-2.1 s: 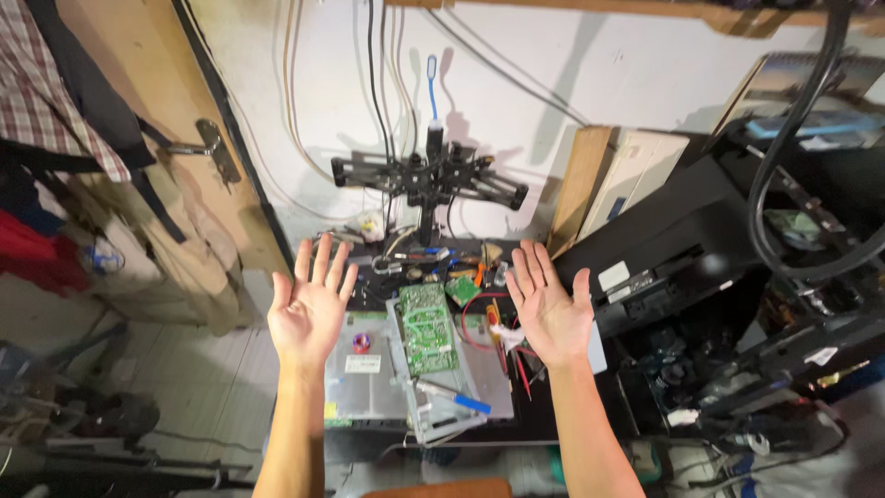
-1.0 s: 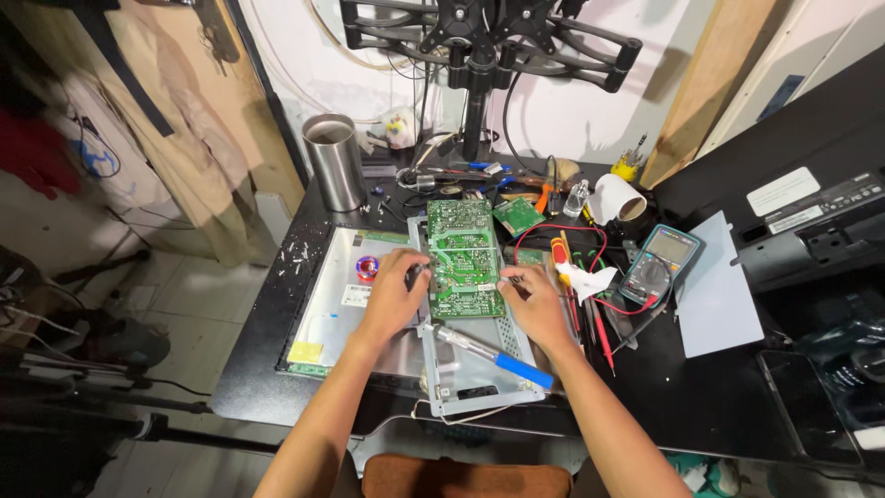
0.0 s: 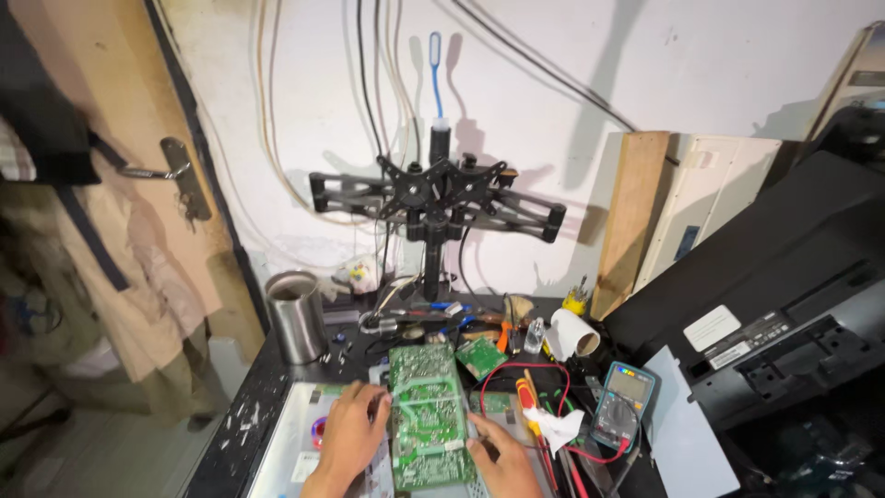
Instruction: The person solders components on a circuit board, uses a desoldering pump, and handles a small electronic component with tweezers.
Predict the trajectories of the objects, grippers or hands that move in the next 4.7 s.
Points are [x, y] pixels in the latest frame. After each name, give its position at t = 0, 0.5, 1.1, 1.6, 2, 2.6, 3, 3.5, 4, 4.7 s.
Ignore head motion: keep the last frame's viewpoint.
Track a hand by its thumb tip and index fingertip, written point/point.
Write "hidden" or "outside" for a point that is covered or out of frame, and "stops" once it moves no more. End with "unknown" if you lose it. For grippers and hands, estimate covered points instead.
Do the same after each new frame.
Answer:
left hand: [385, 399]/[382, 395] outside outside outside outside/[261, 488] outside/[268, 479] [237, 497]/[247, 464] [374, 402]/[370, 383] [383, 404]/[381, 379] [381, 404]/[378, 377]
right hand: [471, 438]/[473, 410] [551, 476]/[558, 448] [514, 487]/[512, 465] [485, 458]/[484, 441] [482, 448]/[480, 433] [496, 481]/[495, 465] [544, 489]/[543, 470] [463, 407]/[469, 390] [452, 422]/[463, 396] [464, 416]/[467, 387]

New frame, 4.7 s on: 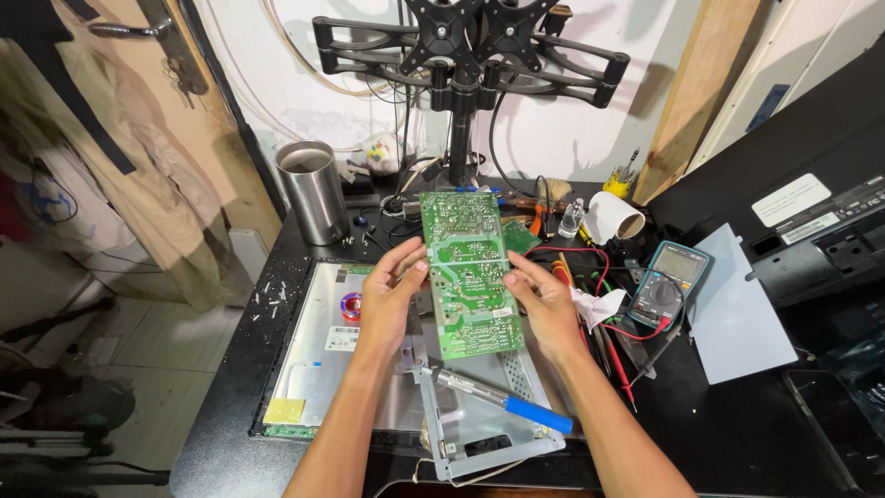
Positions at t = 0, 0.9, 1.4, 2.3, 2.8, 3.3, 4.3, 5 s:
large green and yellow circuit board: [472, 274] [480, 239] [561, 205] [520, 229] [520, 231] [520, 233] [557, 224] [525, 234]
left hand: [422, 264]/[417, 239] [451, 275]/[453, 237] [480, 257]/[488, 241] [486, 276]/[487, 257] [486, 276]/[479, 253] [493, 284]/[485, 253] [504, 299]/[502, 266] [525, 307]/[521, 275]
right hand: [507, 279]/[509, 253] [504, 287]/[519, 234] [626, 234]/[523, 220] [589, 245]/[497, 253] [594, 244]/[497, 252] [599, 247]/[494, 252] [622, 243]/[540, 227] [578, 266]/[517, 253]

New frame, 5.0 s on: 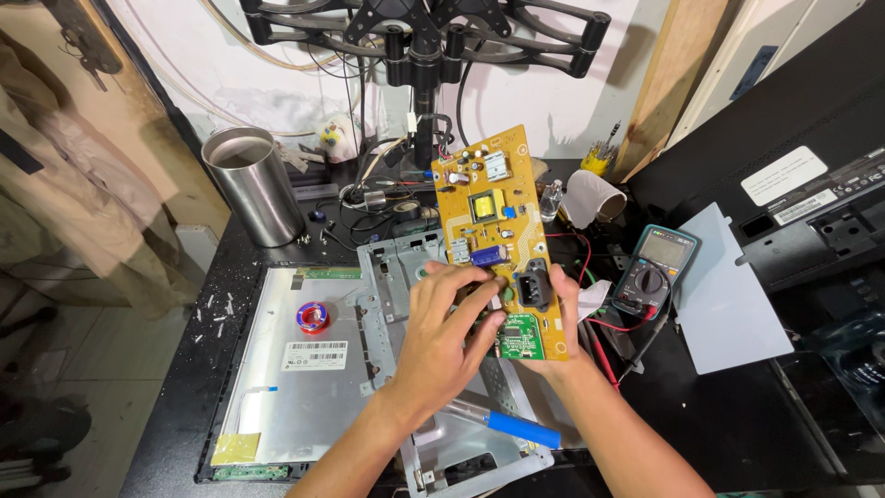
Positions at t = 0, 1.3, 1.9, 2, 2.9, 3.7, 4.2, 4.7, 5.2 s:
large green and yellow circuit board: [498, 243] [441, 233] [435, 251] [419, 269] [421, 301] [360, 401] stops
white-handled soldering iron: hidden hidden hidden hidden hidden hidden [386, 304] [427, 347] [485, 392]
left hand: [503, 322]/[496, 286] [445, 292]/[452, 259] [371, 245]/[390, 228] [377, 247]/[390, 231] [401, 284]/[388, 248] [282, 311]/[271, 278] [326, 397]/[323, 379] [359, 451]/[356, 432] [382, 456]/[380, 435]
right hand: [561, 267]/[492, 254] [474, 283]/[510, 219] [484, 276]/[498, 229] [472, 282]/[484, 237] [463, 309]/[474, 271] [386, 259]/[388, 245] [385, 323]/[389, 312] [417, 346]/[425, 345] [480, 388]/[489, 371]

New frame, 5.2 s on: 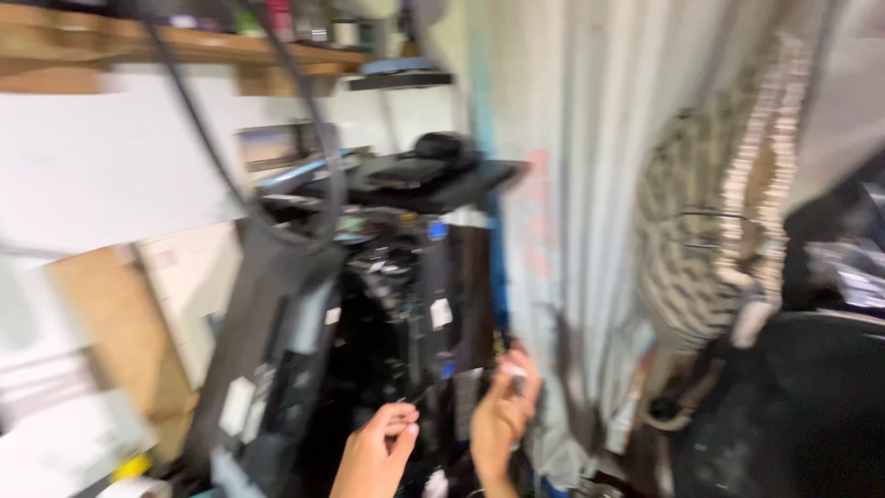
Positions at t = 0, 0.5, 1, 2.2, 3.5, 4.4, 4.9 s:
white-handled soldering iron: [512, 369] [644, 300] [531, 275] [545, 264] [535, 280] stops
small red and blue solder spool: [354, 293] [354, 293] hidden [393, 281] [407, 291] stops
left hand: [413, 423]/[411, 405] [423, 282]/[427, 270] [395, 298]/[406, 280] [406, 283]/[409, 273] [423, 295]/[430, 283] [426, 302]/[433, 287] [426, 306]/[434, 290]
right hand: [507, 365]/[515, 352] [640, 319]/[674, 324] [549, 275]/[552, 266] [542, 258]/[561, 257] [533, 273]/[556, 265] stops

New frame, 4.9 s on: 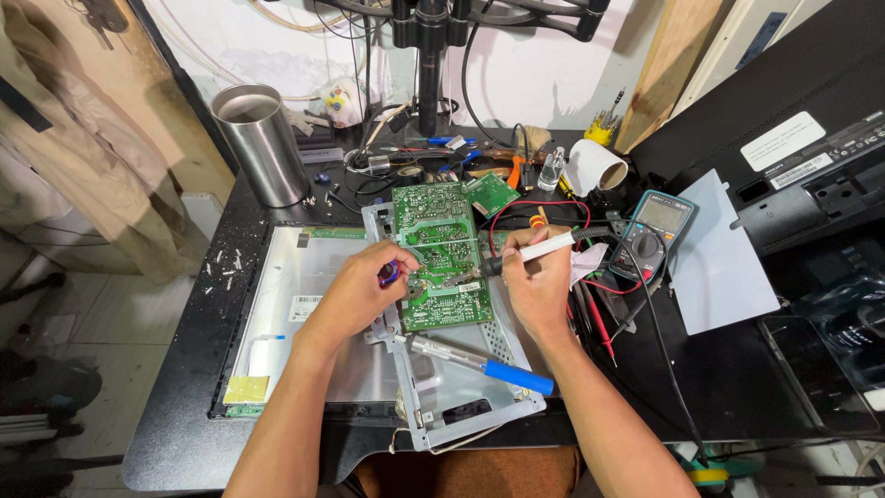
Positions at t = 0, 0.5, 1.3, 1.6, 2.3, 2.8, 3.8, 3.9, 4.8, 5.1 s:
small red and blue solder spool: [389, 273] [391, 274] [391, 275] [392, 276] [394, 277] [396, 278] [395, 278] [390, 271] [370, 255] [368, 260]
left hand: [403, 282]/[411, 266] [405, 285]/[411, 268] [407, 286]/[413, 271] [407, 286]/[413, 271] [409, 287]/[416, 271] [412, 288]/[417, 272] [413, 286]/[418, 271] [403, 280]/[413, 263] [382, 254]/[383, 246] [385, 256]/[397, 254]
right hand: [509, 251]/[534, 241] [511, 251]/[537, 242] [512, 251]/[536, 244] [515, 249]/[540, 242] [513, 250]/[539, 243] [513, 250]/[536, 245] [512, 248]/[537, 243] [518, 248]/[543, 240] [522, 240]/[546, 235] [525, 241]/[541, 230]

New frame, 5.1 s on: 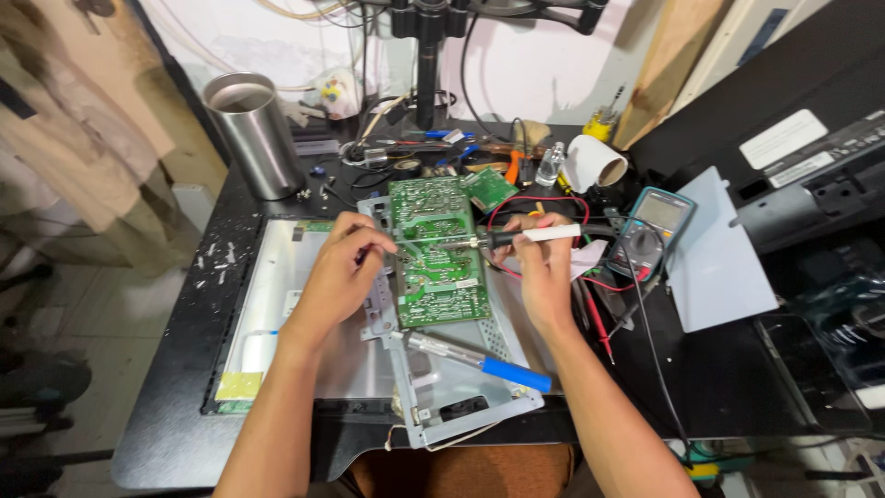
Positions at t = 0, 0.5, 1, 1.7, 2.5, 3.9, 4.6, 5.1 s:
white-handled soldering iron: [513, 237] [507, 247] [509, 250] [506, 253] stops
small red and blue solder spool: [362, 255] [371, 259] [375, 262] [380, 262] [380, 264] [382, 266] stops
left hand: [380, 250]/[392, 248] [389, 272]/[397, 240] [392, 275]/[399, 245] [397, 274]/[403, 249] [397, 277]/[403, 253] stops
right hand: [521, 236]/[537, 226] [506, 241]/[526, 228] [508, 245]/[526, 232] [504, 245]/[525, 237] stops

